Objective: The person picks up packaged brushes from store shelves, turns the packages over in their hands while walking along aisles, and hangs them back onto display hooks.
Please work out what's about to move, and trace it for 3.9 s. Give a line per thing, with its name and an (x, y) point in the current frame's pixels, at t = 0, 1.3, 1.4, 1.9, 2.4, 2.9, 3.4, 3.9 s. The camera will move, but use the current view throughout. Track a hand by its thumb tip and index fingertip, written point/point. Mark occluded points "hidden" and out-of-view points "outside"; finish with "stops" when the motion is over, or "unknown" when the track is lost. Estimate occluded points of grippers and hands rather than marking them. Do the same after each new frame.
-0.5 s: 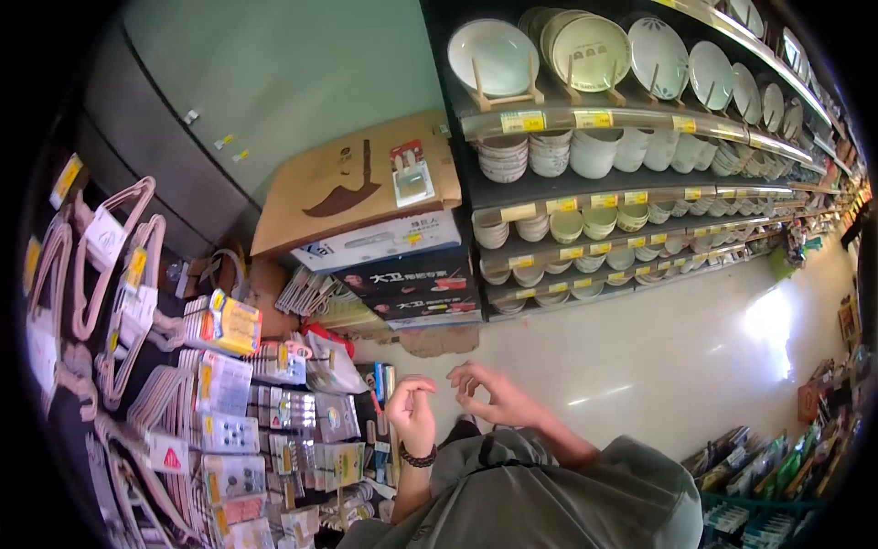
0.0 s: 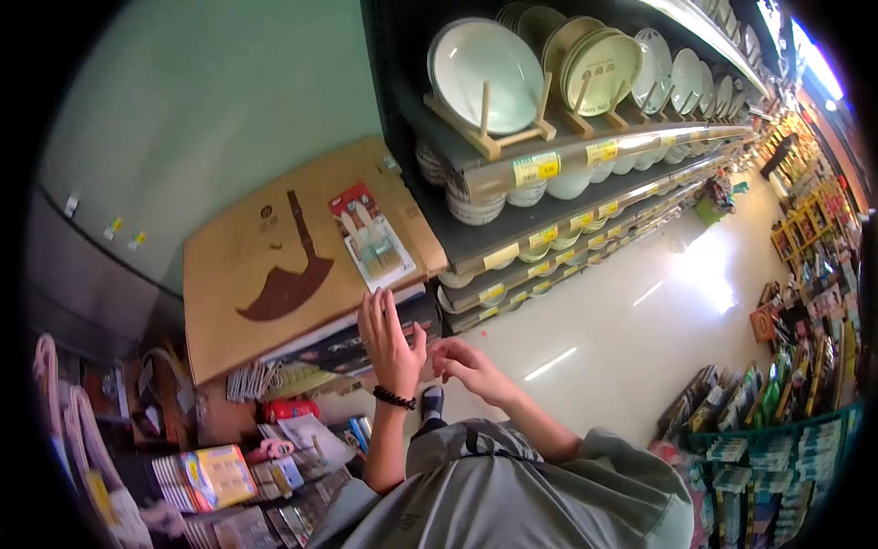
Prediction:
red-carded pack of brushes: (372, 237) (587, 451) (603, 476) outside outside outside outside outside
left hand: (412, 327)/(388, 294) (568, 496)/(583, 459) (580, 516)/(604, 479) outside outside outside unknown
right hand: (439, 364)/(431, 353) (549, 510)/(564, 485) (560, 529)/(574, 506) outside outside outside outside outside

